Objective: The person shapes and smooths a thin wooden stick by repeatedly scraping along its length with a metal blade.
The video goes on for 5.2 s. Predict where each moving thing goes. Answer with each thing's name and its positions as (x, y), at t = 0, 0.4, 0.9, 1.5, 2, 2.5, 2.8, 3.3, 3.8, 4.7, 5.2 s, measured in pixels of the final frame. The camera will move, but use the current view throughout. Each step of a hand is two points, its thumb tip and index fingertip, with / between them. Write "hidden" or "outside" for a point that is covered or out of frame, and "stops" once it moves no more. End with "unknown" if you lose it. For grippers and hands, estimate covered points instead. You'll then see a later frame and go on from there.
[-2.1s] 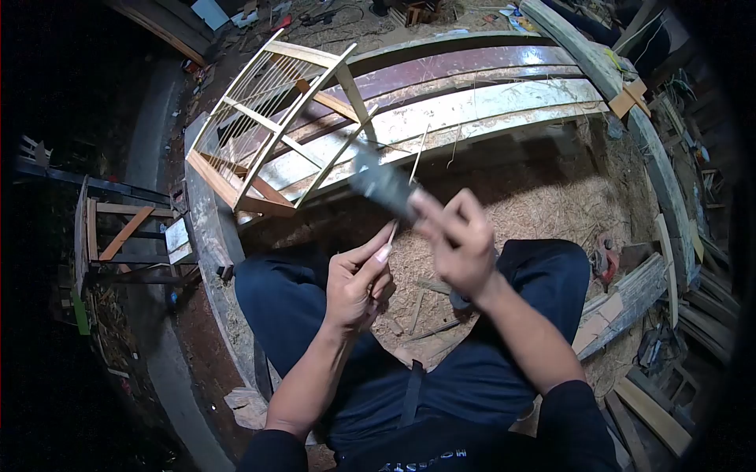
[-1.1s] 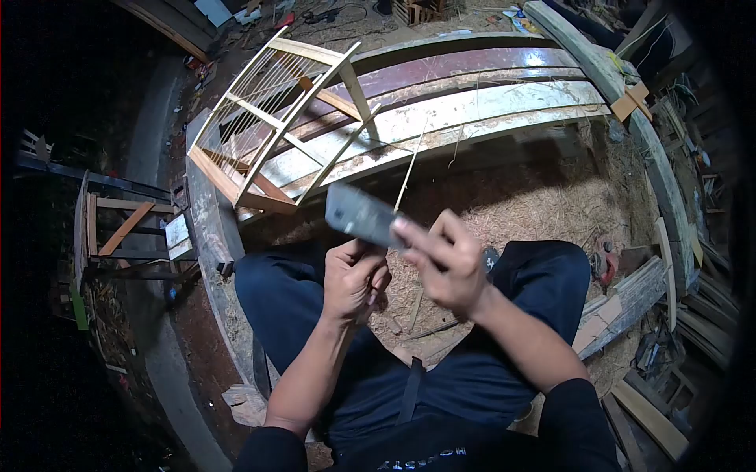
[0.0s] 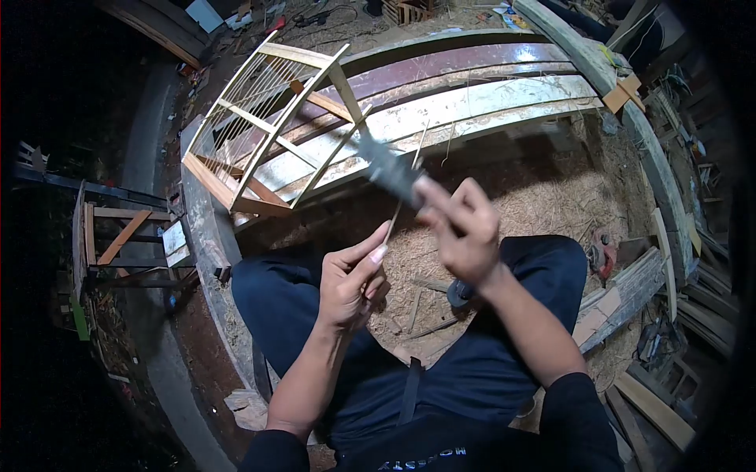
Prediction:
metal cleaver: (405, 183) (399, 193) (369, 240) (374, 230) (372, 235) (377, 220) (370, 235) (389, 202) (383, 217) (374, 236) (375, 245)
thin wooden stick: (389, 232) (388, 236) (383, 216) (385, 209) (388, 214) (389, 206) (384, 217) (379, 237) (377, 239) (388, 222) (387, 227)
left hand: (381, 251)/(389, 224) (381, 251)/(389, 223) (372, 254)/(379, 216) (369, 246)/(384, 243) (373, 248)/(387, 235) (376, 251)/(386, 251) (370, 245)/(385, 242) (371, 246)/(391, 236) (373, 242)/(382, 247) (373, 253)/(384, 251) (370, 255)/(379, 258)
right hand: (423, 215)/(422, 180) (419, 223)/(416, 191) (393, 267)/(385, 236) (398, 257)/(391, 224) (397, 261)/(387, 230) (403, 248)/(395, 217) (398, 259)/(387, 230) (410, 235)/(405, 202) (402, 246)/(397, 214) (398, 261)/(391, 229) (397, 269)/(386, 238)

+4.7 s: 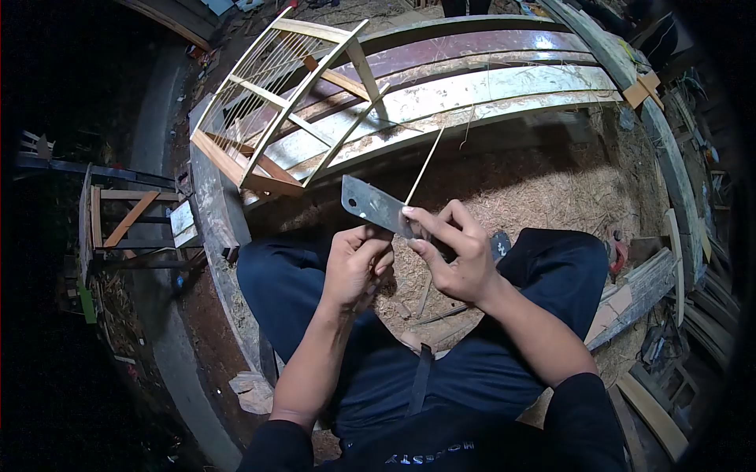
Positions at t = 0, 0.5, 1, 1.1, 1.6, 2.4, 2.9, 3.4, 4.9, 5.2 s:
metal cleaver: (393, 216) (393, 226) (393, 221) (400, 210) (432, 173) (446, 198) (455, 206) (468, 202) (368, 268) (369, 277)
thin wooden stick: (408, 202) (406, 208) (406, 205) (394, 230) (394, 235) (377, 285) (394, 285) (404, 273) (381, 248) (380, 256)
left hand: (391, 234)/(402, 233) (387, 237)/(397, 240) (388, 234)/(389, 250) (391, 234)/(392, 249) (389, 251)/(399, 226) (373, 300)/(385, 287) (383, 307)/(397, 299) (397, 290)/(401, 271) (371, 274)/(386, 275) (370, 277)/(384, 254)
right hand: (418, 244)/(412, 209) (416, 253)/(406, 218) (412, 249)/(406, 215) (420, 237)/(415, 201) (440, 200)/(441, 168) (418, 205)/(418, 202) (425, 208)/(425, 201) (437, 197)/(433, 202) (399, 289)/(380, 267) (399, 295)/(380, 274)

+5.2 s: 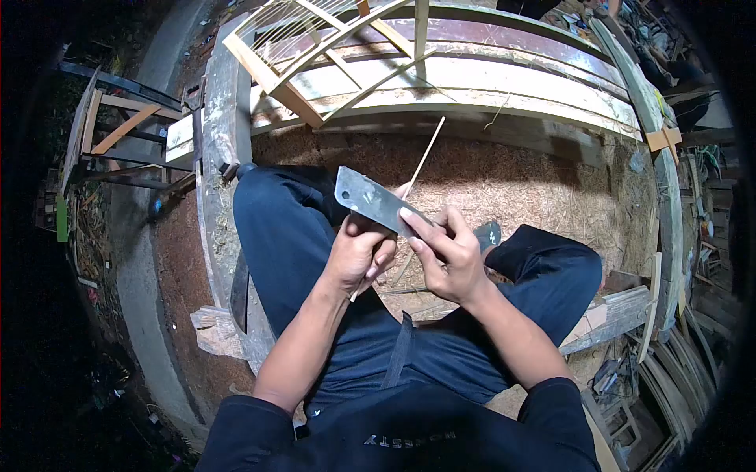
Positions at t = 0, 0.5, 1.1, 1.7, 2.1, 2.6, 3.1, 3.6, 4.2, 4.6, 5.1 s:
metal cleaver: (391, 214) (418, 178) (396, 214) (516, 160) (508, 170) (514, 147) (391, 213) (401, 198) (393, 212) (417, 182) (432, 173)
thin wooden stick: (405, 196) (406, 215) (410, 197) (419, 224) (433, 229) (432, 220) (402, 200) (410, 184) (406, 200) (407, 209) (409, 214)
left hand: (391, 215)/(407, 197) (400, 223)/(416, 201) (394, 222)/(410, 208) (408, 231)/(422, 210) (423, 238)/(437, 220) (418, 234)/(430, 217) (386, 221)/(383, 227) (390, 213)/(403, 202) (389, 222)/(383, 233) (396, 219)/(410, 211) (397, 229)/(407, 210)
right hand: (416, 241)/(405, 213) (441, 214)/(433, 183) (425, 234)/(415, 207) (494, 161)/(492, 147) (482, 169)/(485, 147) (509, 161)/(498, 143) (412, 244)/(406, 211) (424, 224)/(420, 195) (415, 239)/(409, 209) (431, 214)/(429, 182) (447, 203)/(446, 176)

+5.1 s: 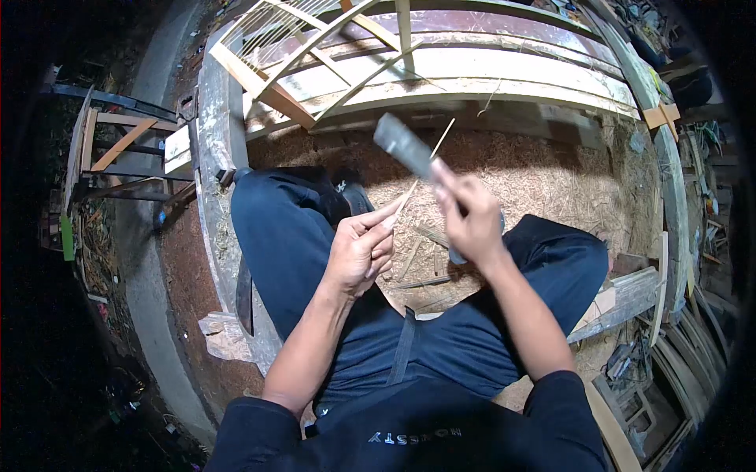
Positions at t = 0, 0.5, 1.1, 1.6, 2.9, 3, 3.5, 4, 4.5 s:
metal cleaver: (423, 163) (490, 140) (384, 198) (377, 212) (395, 192) (391, 200) (391, 196) (426, 167) (499, 145)
thin wooden stick: (403, 205) (433, 206) (403, 187) (398, 194) (410, 182) (405, 188) (405, 184) (403, 194) (423, 199)
left hand: (391, 221)/(401, 202) (415, 226)/(426, 210) (387, 210)/(401, 199) (384, 208)/(397, 192) (383, 206)/(386, 212) (380, 208)/(386, 212) (384, 211)/(371, 223) (381, 211)/(400, 195) (403, 214)/(414, 205)
right hand: (440, 192)/(437, 164) (486, 154)/(486, 129) (411, 224)/(400, 194) (401, 237)/(389, 208) (420, 218)/(410, 188) (416, 225)/(404, 199) (415, 223)/(403, 190) (441, 196)/(436, 167) (478, 160)/(474, 145)

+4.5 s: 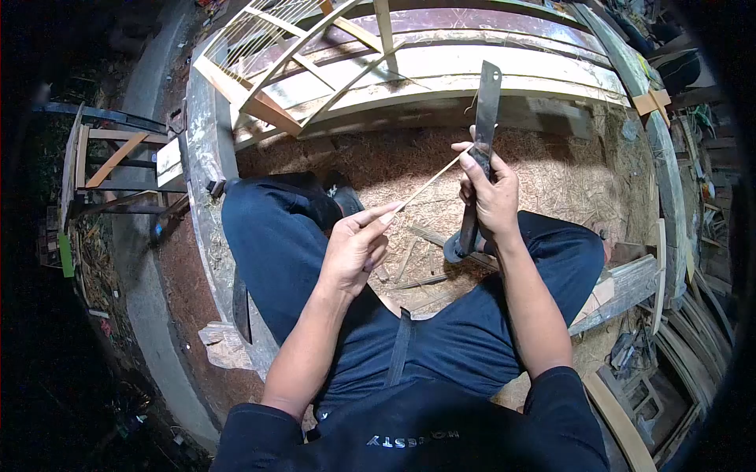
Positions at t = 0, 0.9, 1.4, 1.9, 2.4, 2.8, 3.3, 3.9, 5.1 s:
metal cleaver: (483, 142) (516, 150) (517, 151) (512, 153) (515, 150) (516, 150) (515, 151) (497, 156) (381, 211)
thin wooden stick: (409, 201) (425, 181) (425, 182) (427, 184) (430, 184) (430, 186) (427, 205) (419, 228) (375, 236)
left hand: (390, 216)/(400, 206) (372, 206)/(374, 202) (374, 213)/(371, 210) (377, 215)/(374, 212) (380, 215)/(376, 210) (381, 216)/(379, 213) (401, 233)/(413, 214) (421, 235)/(430, 206) (365, 210)/(388, 206)
right hand: (463, 158)/(458, 143) (493, 146)/(496, 135) (493, 146)/(492, 146) (488, 148)/(485, 144) (487, 150)/(486, 144) (485, 150)/(485, 148) (488, 148)/(485, 150) (470, 159)/(466, 155) (407, 235)/(397, 207)

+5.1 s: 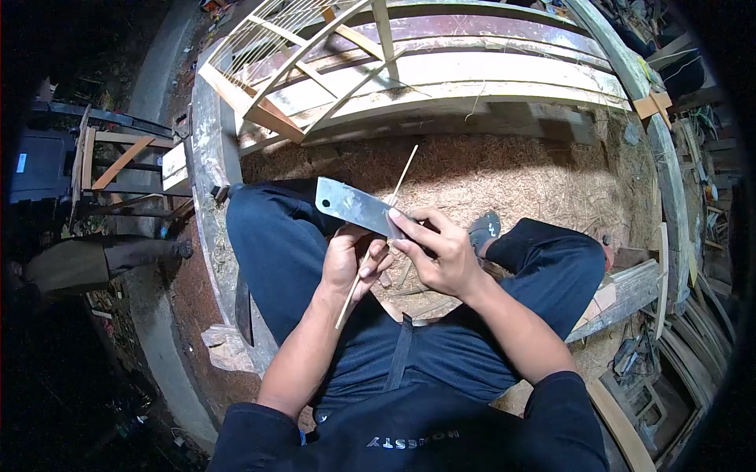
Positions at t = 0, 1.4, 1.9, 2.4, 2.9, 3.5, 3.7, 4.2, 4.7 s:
metal cleaver: (379, 217) (405, 181) (387, 205) (409, 181) (473, 157) (463, 160) (439, 171) (433, 177) (431, 172)
left hand: (364, 216)/(386, 212) (372, 220)/(389, 195) (370, 220)/(373, 219) (372, 231)/(397, 196) (383, 226)/(407, 195) (393, 231)/(414, 201) (391, 231)/(414, 203) (389, 231)/(409, 202) (392, 236)/(410, 203)
right hand: (404, 241)/(395, 213) (423, 206)/(418, 177) (413, 231)/(405, 200) (432, 210)/(421, 174) (456, 176)/(450, 161) (462, 183)/(474, 133) (451, 194)/(453, 143) (444, 201)/(444, 152) (444, 197)/(445, 146)

